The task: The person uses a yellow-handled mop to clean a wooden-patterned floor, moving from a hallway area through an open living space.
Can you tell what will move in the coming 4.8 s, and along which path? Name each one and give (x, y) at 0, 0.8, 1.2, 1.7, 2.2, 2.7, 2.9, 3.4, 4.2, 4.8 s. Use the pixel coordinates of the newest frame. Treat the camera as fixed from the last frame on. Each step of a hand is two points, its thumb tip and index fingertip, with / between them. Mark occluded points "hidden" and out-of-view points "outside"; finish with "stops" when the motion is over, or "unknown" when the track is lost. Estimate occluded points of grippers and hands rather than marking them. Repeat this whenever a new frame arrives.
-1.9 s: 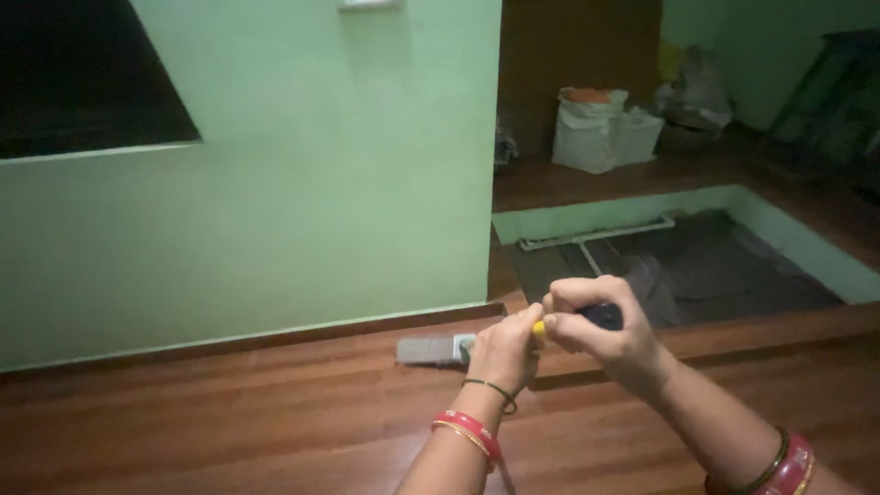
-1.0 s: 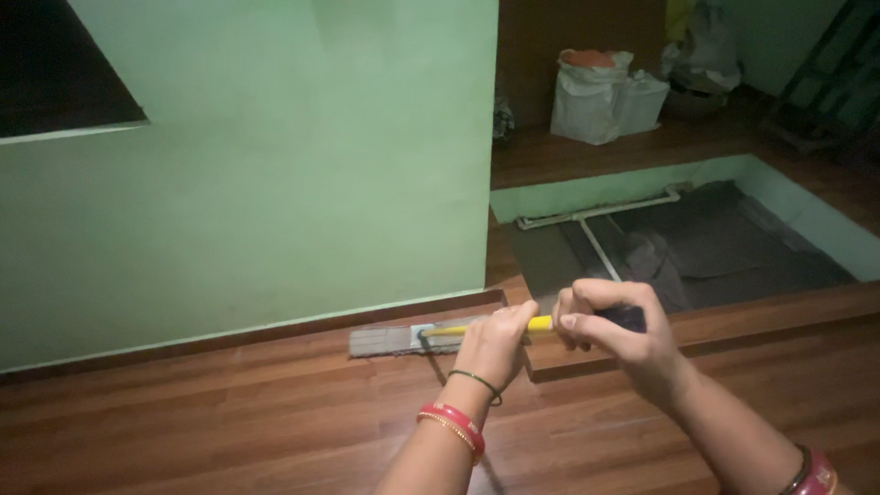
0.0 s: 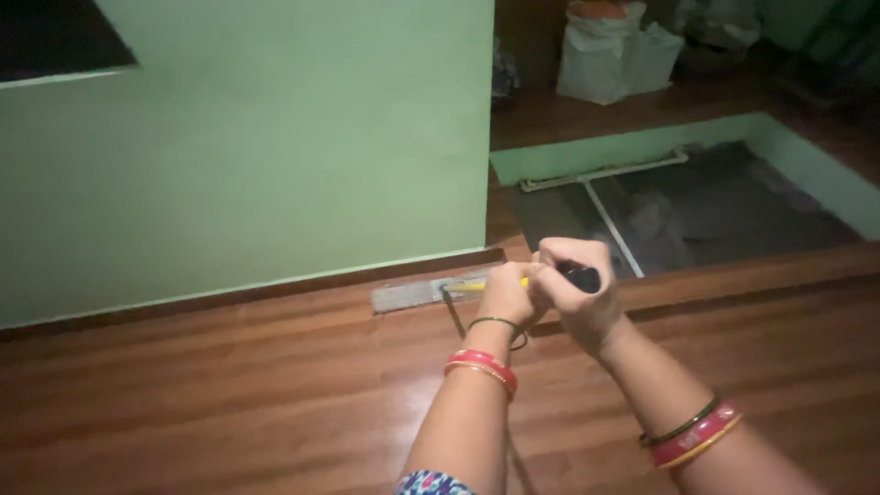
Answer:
yellow-handled flat mop: (474, 287) outside hidden outside outside hidden hidden outside (162, 386) (168, 320)
left hand: (550, 286)/(545, 288) outside outside outside outside outside outside outside (252, 342)/(263, 338) (263, 284)/(271, 287)

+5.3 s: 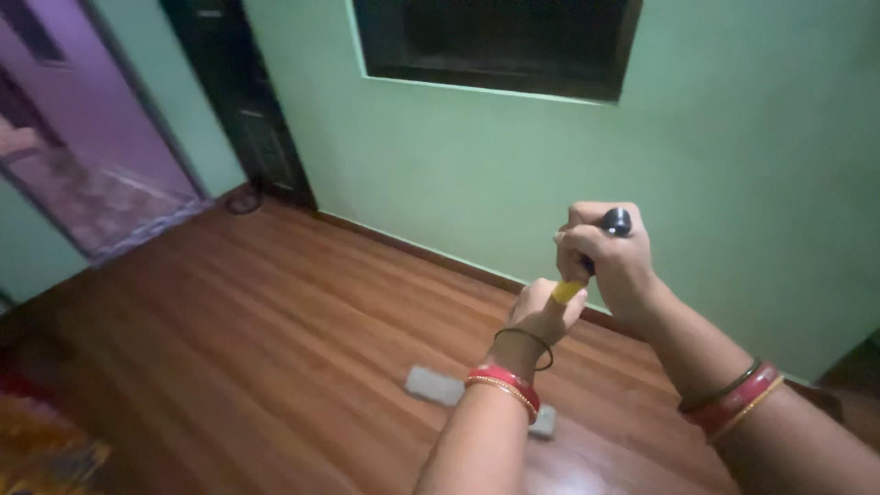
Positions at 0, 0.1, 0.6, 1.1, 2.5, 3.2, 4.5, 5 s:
yellow-handled flat mop: (565, 292) (566, 297) (545, 259) (508, 216) (470, 179) (457, 252) (260, 240) (190, 215)
left hand: (587, 295)/(576, 300) (587, 308)/(573, 307) (547, 295)/(545, 279) (509, 236)/(519, 216) (488, 213)/(494, 200) (497, 305)/(512, 316) (288, 289)/(298, 296) (205, 257)/(218, 263)
right hand: (568, 236)/(592, 257) (571, 235)/(592, 256) (547, 159)/(570, 178) (508, 171)/(519, 185) (469, 117)/(456, 125) (440, 213)/(429, 230) (228, 179)/(212, 187) (170, 162)/(153, 171)

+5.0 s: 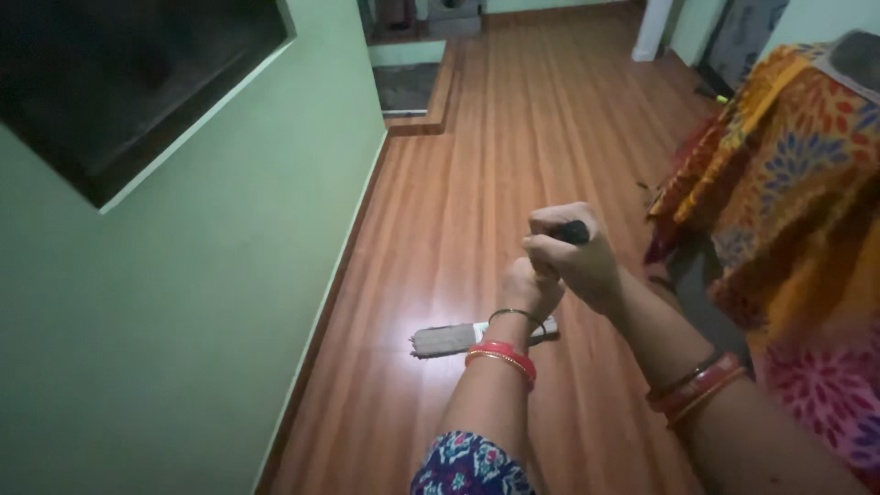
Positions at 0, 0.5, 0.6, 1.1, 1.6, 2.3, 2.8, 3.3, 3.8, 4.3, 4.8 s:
yellow-handled flat mop: (546, 269) (515, 345) (519, 361) outside outside (616, 282) (663, 371) outside outside (717, 361) (726, 365)
left hand: (563, 270)/(553, 273) (536, 341)/(531, 342) (540, 357)/(538, 355) outside outside/(748, 472) (649, 345)/(660, 294) (739, 409)/(772, 381) outside outside (783, 409)/(806, 403) (768, 423)/(763, 403)
right hand: (527, 241)/(555, 258) (486, 332)/(512, 354) (489, 351)/(518, 379) outside outside (671, 308)/(657, 325) (841, 386)/(808, 422) outside unknown

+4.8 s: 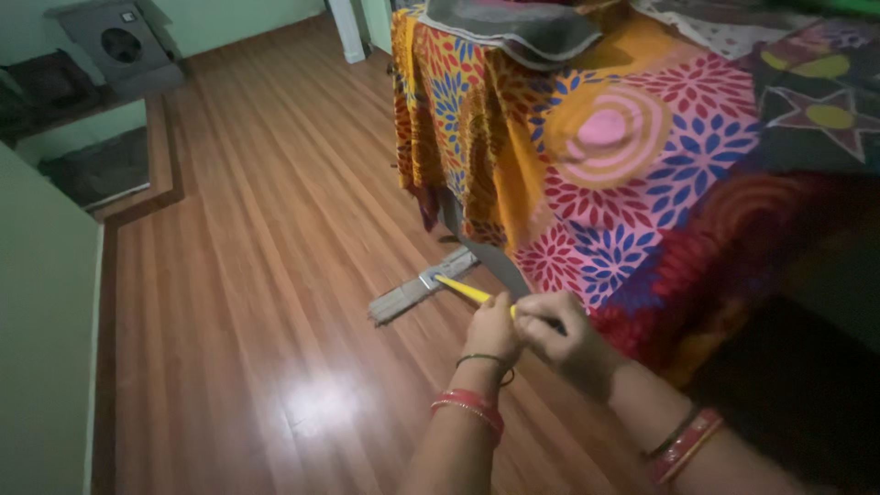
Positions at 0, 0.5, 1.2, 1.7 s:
yellow-handled flat mop: (472, 293) (520, 360) (683, 391) (524, 322)
left hand: (524, 317)/(516, 304) (608, 344)/(591, 332) (680, 373)/(680, 357) (583, 314)/(583, 306)
right hand: (526, 323)/(520, 327) (608, 339)/(618, 370) (733, 370)/(752, 411) (601, 320)/(594, 334)

